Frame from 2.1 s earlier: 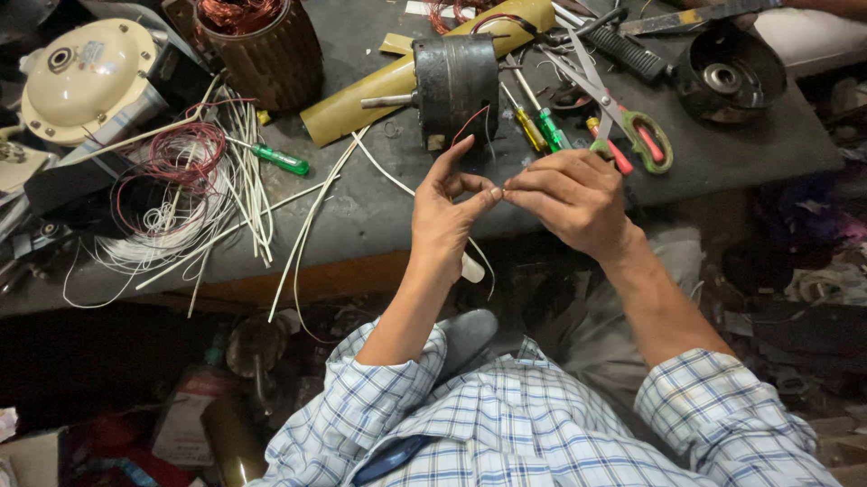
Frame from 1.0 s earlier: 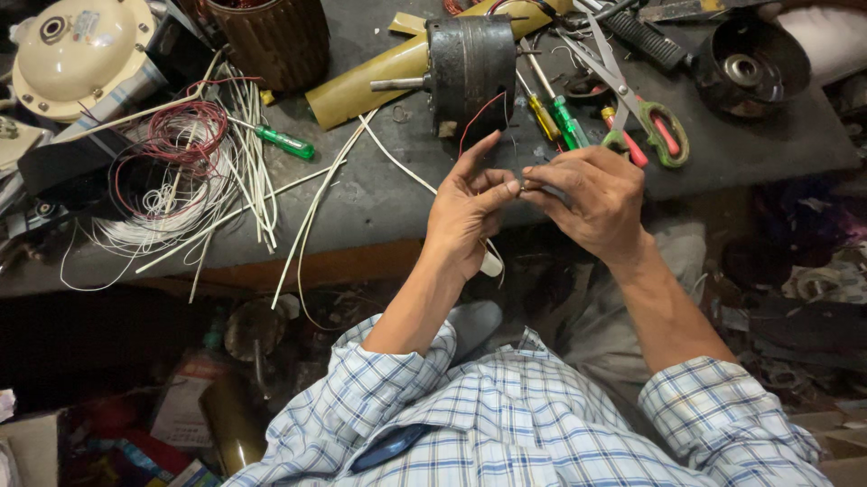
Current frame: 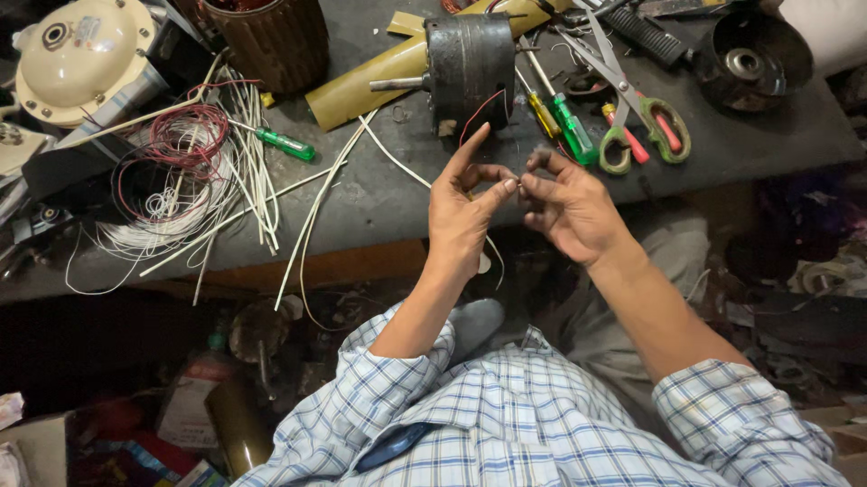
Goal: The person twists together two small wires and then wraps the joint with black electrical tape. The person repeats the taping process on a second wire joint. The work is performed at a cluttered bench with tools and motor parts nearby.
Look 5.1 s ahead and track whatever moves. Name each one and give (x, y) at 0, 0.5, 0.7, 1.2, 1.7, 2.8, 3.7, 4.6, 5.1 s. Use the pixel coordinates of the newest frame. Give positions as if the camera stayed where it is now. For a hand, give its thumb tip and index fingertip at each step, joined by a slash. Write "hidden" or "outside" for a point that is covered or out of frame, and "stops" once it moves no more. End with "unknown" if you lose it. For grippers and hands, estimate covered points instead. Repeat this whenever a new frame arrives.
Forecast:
white capacitor with yellow wires: (482, 262) (483, 261) (488, 257) (487, 257) (485, 256) (486, 256) (474, 262) (489, 261) (511, 209)
thin grey motor lead wire: (511, 124) (519, 141) (519, 141) (518, 142) (518, 140) (519, 140) (502, 134) (502, 118) hidden
left hand: (516, 185)/(488, 126) (520, 187)/(492, 129) (521, 186)/(495, 129) (518, 186)/(490, 130) (519, 186)/(490, 129) (518, 187)/(489, 131) (477, 204)/(471, 139) (489, 210)/(482, 143) (490, 176)/(486, 104)
right hand: (535, 177)/(535, 169) (535, 191)/(544, 174) (530, 189)/(541, 182) (528, 196)/(526, 194) (526, 192)/(540, 188) (536, 176)/(525, 195) (535, 177)/(538, 181) (531, 182)/(517, 172) (582, 79)/(606, 58)

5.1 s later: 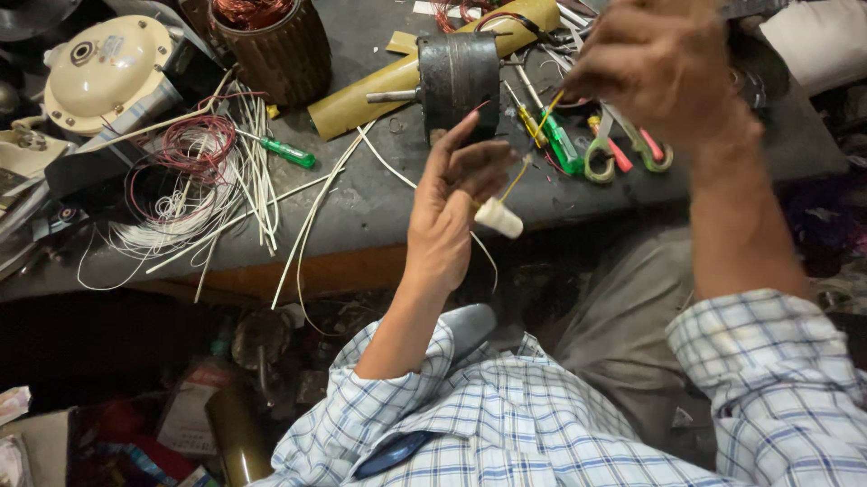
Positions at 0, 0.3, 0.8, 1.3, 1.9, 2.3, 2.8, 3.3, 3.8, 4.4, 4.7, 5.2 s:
white capacitor with yellow wires: (499, 218) (490, 199) (491, 208) (497, 210) (502, 205) (510, 206) (507, 197) (504, 189) (501, 181) (535, 209) (528, 208) (532, 202)
red motor lead wire: (477, 107) (477, 107) (477, 107) (473, 111) (506, 119) (509, 120) (507, 126) (508, 130) (510, 135) (507, 111) (493, 106) (487, 106)
left hand: (478, 186)/(474, 119) (438, 208)/(449, 153) (448, 242)/(480, 227) (477, 247)/(501, 239) (496, 189)/(518, 168) (522, 197)/(525, 196) (531, 208)/(553, 201) (535, 232)/(560, 221) (545, 237)/(566, 223) (543, 186)/(555, 125) (539, 180)/(545, 115) (537, 167)/(528, 106)
right hand: (564, 98)/(585, 79) (560, 101)/(554, 98) (508, 140)/(494, 122) (458, 167)/(440, 146) (551, 150)/(545, 133) (561, 183)/(551, 161) (552, 178)/(551, 160) (556, 194)/(551, 181) (555, 198)/(554, 183) (559, 181)/(565, 168) (566, 170)/(563, 160) (591, 121)/(586, 112)

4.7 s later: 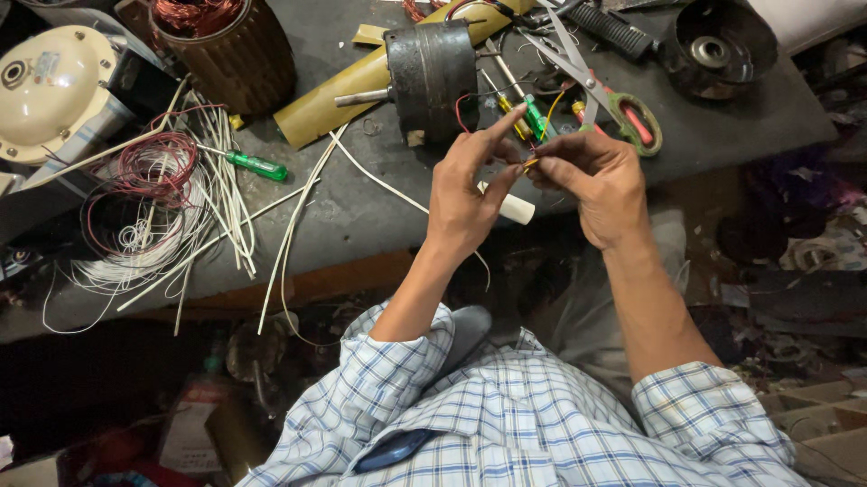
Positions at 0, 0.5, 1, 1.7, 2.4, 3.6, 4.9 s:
white capacitor with yellow wires: (511, 206) (515, 198) (509, 158) (512, 170) (511, 180) (517, 172) (523, 178)
left hand: (519, 175)/(518, 107) (516, 162)/(500, 96) (512, 163)/(493, 98) (511, 177)/(493, 98) (505, 181)/(491, 94) (506, 185)/(491, 97) (512, 195)/(498, 102)
right hand: (546, 161)/(543, 150) (568, 105)/(563, 96) (539, 173)/(538, 162) (529, 170)/(530, 158) (528, 167)/(528, 158) (532, 174)/(519, 178) (531, 195)/(532, 184)

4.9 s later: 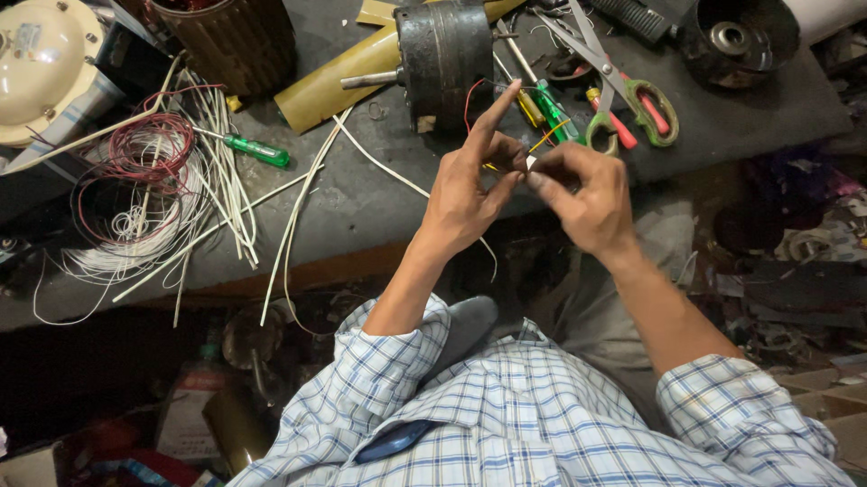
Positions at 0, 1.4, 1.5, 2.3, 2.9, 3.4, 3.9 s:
left hand: (518, 180)/(507, 82) (516, 182)/(509, 86) (516, 184)/(509, 88) (517, 183)/(510, 89) (517, 184)/(513, 90) (511, 187)/(503, 92) (508, 191)/(518, 104)
right hand: (537, 180)/(538, 169) (534, 186)/(537, 178) (541, 173)/(531, 176) (555, 164)/(540, 181) (532, 185)/(532, 181) (521, 189)/(535, 179) (517, 193)/(524, 183)

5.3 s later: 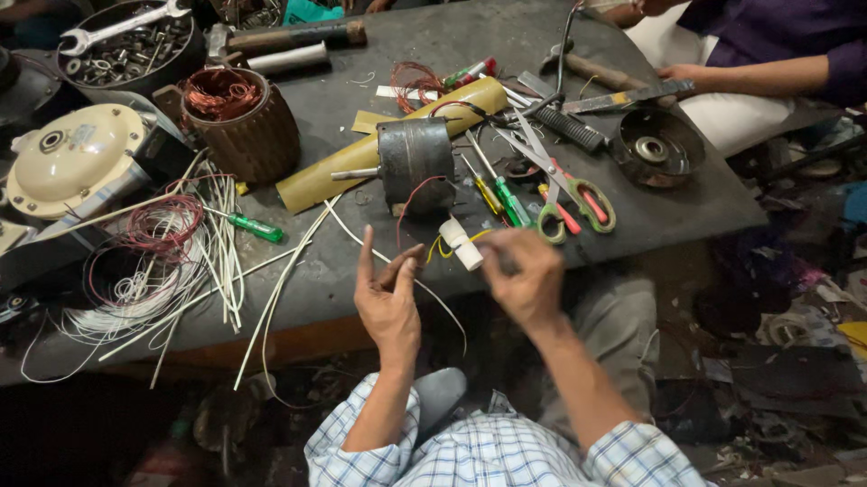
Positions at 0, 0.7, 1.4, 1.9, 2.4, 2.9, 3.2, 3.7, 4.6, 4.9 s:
black electrical tape roll: (524, 172) (515, 233) (503, 308) (505, 331) (497, 353) (492, 356) (491, 355) (488, 354) (500, 350) (498, 348)
left hand: (411, 261)/(369, 229) (378, 290)/(322, 253) (492, 350)/(459, 280) (494, 369)/(477, 295) (499, 391)/(484, 312) (499, 388)/(476, 313) (498, 386)/(473, 314) (487, 386)/(472, 315) (507, 384)/(468, 309) (500, 389)/(465, 313)
right hand: (486, 247)/(486, 241) (533, 157)/(533, 154) (507, 348)/(523, 296) (523, 354)/(519, 321) (520, 361)/(508, 332) (501, 352)/(501, 339) (506, 350)/(496, 337) (512, 349)/(510, 325) (513, 344)/(522, 330) (510, 335)/(519, 328)

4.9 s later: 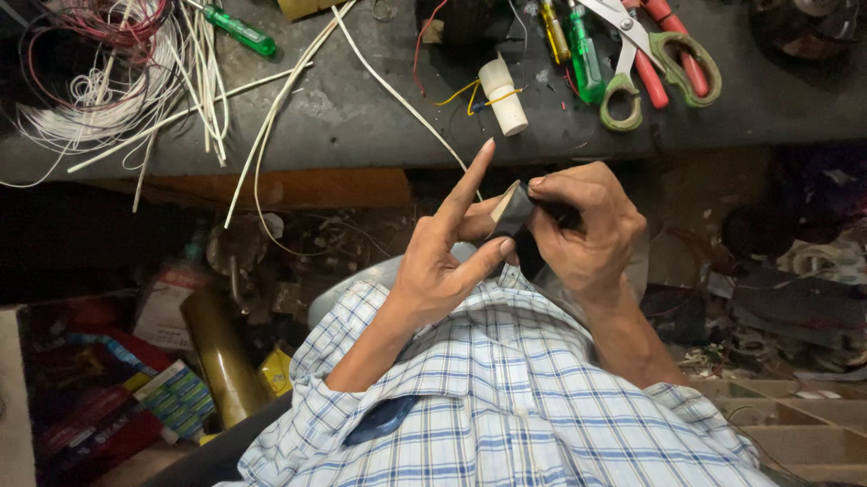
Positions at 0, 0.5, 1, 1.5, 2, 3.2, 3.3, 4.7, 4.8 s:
black electrical tape roll: (511, 211) (504, 212) (500, 211) (494, 207) (491, 209) (508, 209) (518, 207) (492, 216) (495, 217)
left hand: (505, 252)/(480, 154) (501, 241)/(472, 145) (500, 235)/(469, 146) (500, 234)/(467, 147) (498, 232)/(468, 147) (479, 221)/(451, 149) (494, 223)/(448, 139) (491, 230)/(440, 147) (496, 231)/(444, 144)
right hand: (530, 194)/(546, 181) (522, 198)/(524, 189) (524, 204)/(519, 191) (507, 219)/(512, 192) (509, 217)/(507, 200) (533, 222)/(549, 195) (539, 221)/(553, 196) (510, 219)/(507, 198) (512, 215)/(509, 195)

